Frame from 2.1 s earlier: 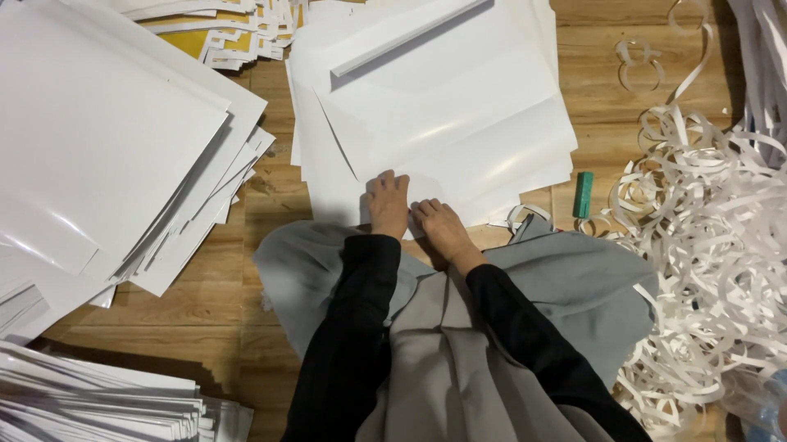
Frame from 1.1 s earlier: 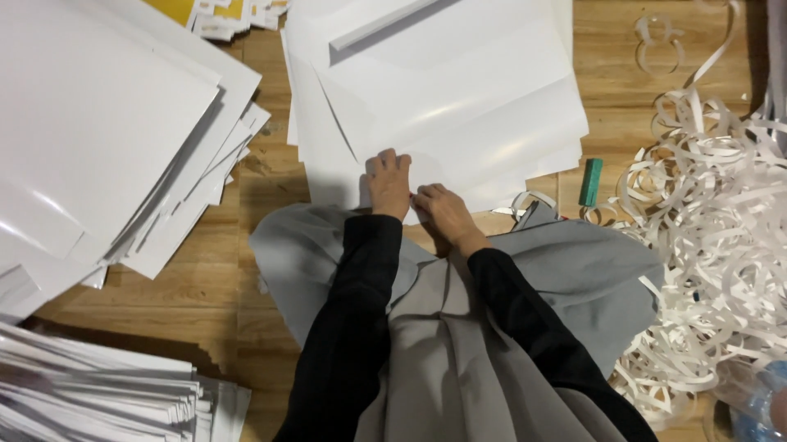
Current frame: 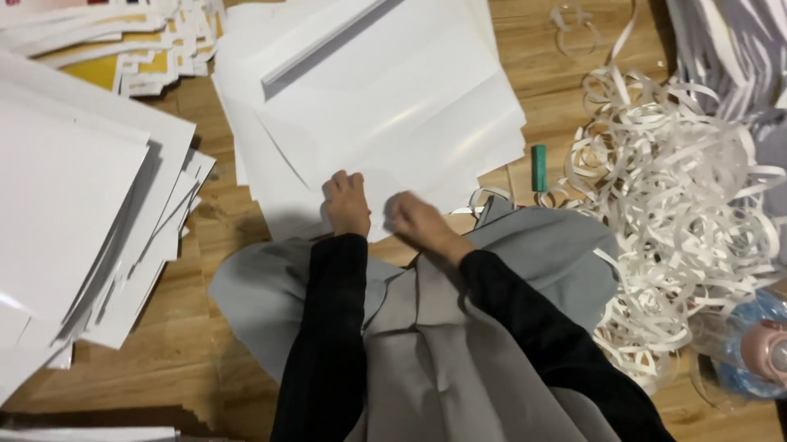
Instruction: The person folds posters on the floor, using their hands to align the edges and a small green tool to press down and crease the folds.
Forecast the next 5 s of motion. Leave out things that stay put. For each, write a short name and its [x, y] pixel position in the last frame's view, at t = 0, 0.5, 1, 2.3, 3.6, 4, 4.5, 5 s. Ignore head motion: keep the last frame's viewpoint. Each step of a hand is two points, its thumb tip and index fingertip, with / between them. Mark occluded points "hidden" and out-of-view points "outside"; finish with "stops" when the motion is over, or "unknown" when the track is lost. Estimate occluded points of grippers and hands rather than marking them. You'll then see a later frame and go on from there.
white folded poster: [384, 117] [384, 125] [379, 127] [362, 155] [357, 111] [352, 116] [356, 116] [360, 112]
left hand: [360, 212]/[358, 188] [357, 211]/[353, 186] [359, 213]/[353, 187] [387, 214]/[345, 189] [277, 97]/[317, 111] [301, 139]/[298, 108] [331, 134]/[308, 106] [335, 134]/[309, 105]
right hand: [386, 221]/[389, 212] [381, 228]/[372, 221] outside [470, 233]/[483, 220] [383, 132]/[390, 101] [382, 134]/[375, 107] [373, 135]/[366, 111] [375, 134]/[367, 110]

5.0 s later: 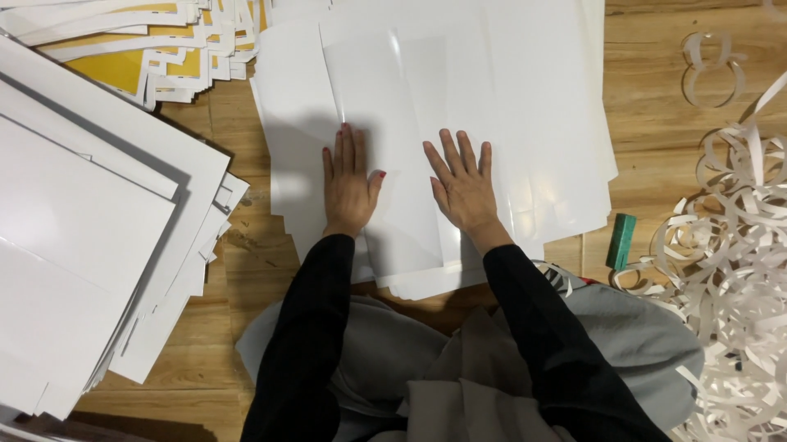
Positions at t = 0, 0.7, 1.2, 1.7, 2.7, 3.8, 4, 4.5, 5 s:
white folded poster: [418, 147] [417, 149] [418, 147] [416, 147] [435, 129] [434, 145] [433, 144] [451, 163] [438, 157]
small green creasing tool: [621, 242] [621, 242] [621, 242] [621, 242] [621, 242] [621, 242] [621, 242] [631, 228] [613, 224]
left hand: [384, 169]/[358, 132] [384, 168]/[363, 131] [386, 168]/[364, 131] [383, 168]/[363, 131] [398, 64]/[391, 19] [447, 246]/[436, 204] [449, 263]/[436, 208] [455, 309]/[457, 255] [451, 282]/[440, 243]
right hand: [432, 177]/[425, 145] [437, 176]/[425, 144] [433, 178]/[429, 141] [416, 197]/[414, 154] [416, 188]/[421, 142] [440, 187]/[432, 153] [445, 246]/[435, 213] [587, 235]/[611, 216] [616, 243]/[633, 230]

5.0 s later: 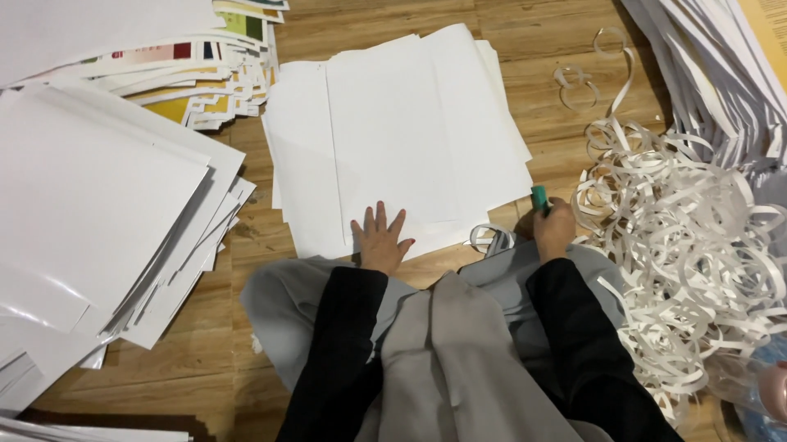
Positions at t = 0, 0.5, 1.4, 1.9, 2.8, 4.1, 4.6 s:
white folded poster: [391, 141] [392, 137] [386, 130] [378, 118] [397, 134] [402, 135] [395, 123]
small green creasing tool: [540, 200] [447, 206] [428, 71] [333, 170] [329, 134] [568, 220] [568, 220]
left hand: [413, 239]/[402, 212] [440, 247]/[441, 216] [440, 233]/[437, 200] [426, 204]/[417, 205] [447, 243]/[447, 224] [380, 222]/[365, 211] [365, 209]/[361, 204]
right hand: [544, 211]/[553, 200] [468, 214]/[454, 201] [448, 73]/[432, 61] [335, 161]/[337, 159] [346, 139]/[334, 122] [512, 222]/[515, 220] [417, 239]/[407, 225]

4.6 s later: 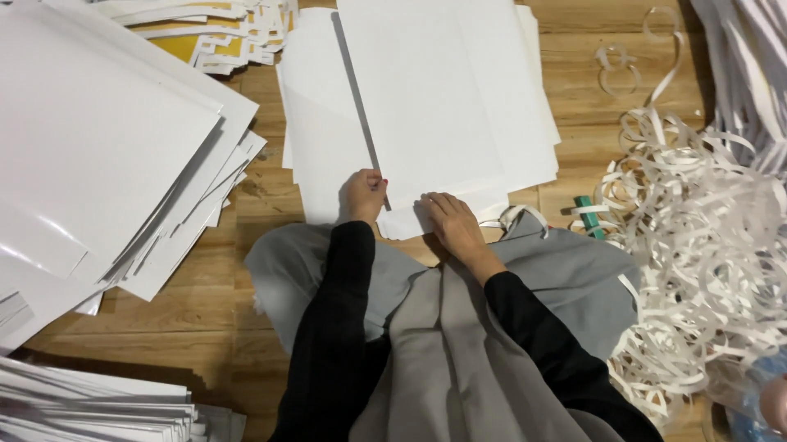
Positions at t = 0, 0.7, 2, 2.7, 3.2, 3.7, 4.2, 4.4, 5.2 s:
white folded poster: [424, 92] [425, 109] [427, 111] [411, 104] [407, 100] [402, 103] [392, 110] stops
left hand: [382, 183]/[377, 177] [383, 180]/[365, 146] [388, 182]/[366, 149] [434, 203]/[425, 171] [416, 193]/[418, 169] [413, 198]/[412, 193] [415, 193]/[407, 185] [415, 193]/[405, 177] [371, 210]/[370, 182]
right hand: [432, 220]/[424, 204] [399, 215]/[389, 192] [769, 226]/[747, 223] [480, 161]/[488, 165] [483, 163]/[490, 158] [441, 199]/[441, 182] [439, 181]/[443, 169] [449, 179]/[450, 150] [483, 173]/[494, 158]

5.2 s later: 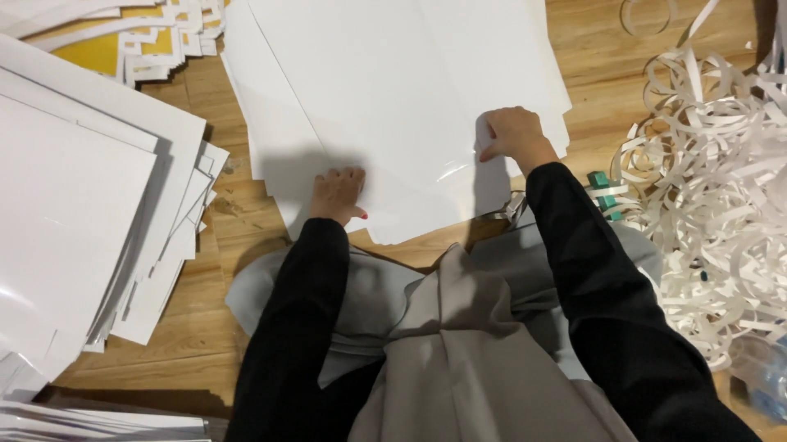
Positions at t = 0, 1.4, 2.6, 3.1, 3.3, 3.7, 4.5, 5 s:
white folded poster: [369, 86] [371, 87] [37, 122] outside stops
white poster with blue, green and orange print: hidden hidden [374, 126] [374, 126] [374, 126] [374, 126] [380, 102] [376, 105]
left hand: [362, 215]/[356, 186] [357, 208]/[352, 182] [58, 226]/[18, 236] [217, 220]/[142, 206] [392, 226]/[373, 179] [390, 207]/[361, 174] [389, 224]/[367, 186] [390, 225]/[367, 184]
right hand: [482, 159]/[494, 139] [374, 261]/[374, 210] [474, 211]/[493, 175] [469, 216]/[486, 177] [522, 207]/[544, 180] [545, 177]/[550, 166] [530, 120]/[532, 123] [524, 117]/[524, 121]

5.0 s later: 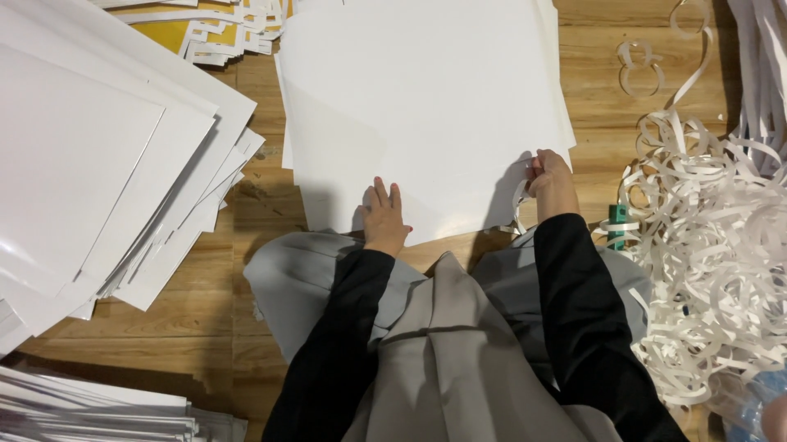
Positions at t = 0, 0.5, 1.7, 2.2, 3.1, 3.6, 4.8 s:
white poster with blue, green and orange print: [421, 113] [422, 109] [544, 276] [441, 355] [494, 364] [511, 374] [605, 404]
left hand: [409, 227]/[394, 187] [413, 226]/[393, 185] [443, 294]/[468, 294] [369, 353]/[361, 351] [419, 331]/[415, 293] [434, 338]/[417, 302] [454, 356]/[450, 335]
right hand: [536, 152]/[536, 155] [539, 144]/[538, 151] [504, 261]/[604, 238] [447, 341]/[434, 257] [460, 315]/[463, 293] [475, 312]/[477, 306] [509, 336]/[510, 318]

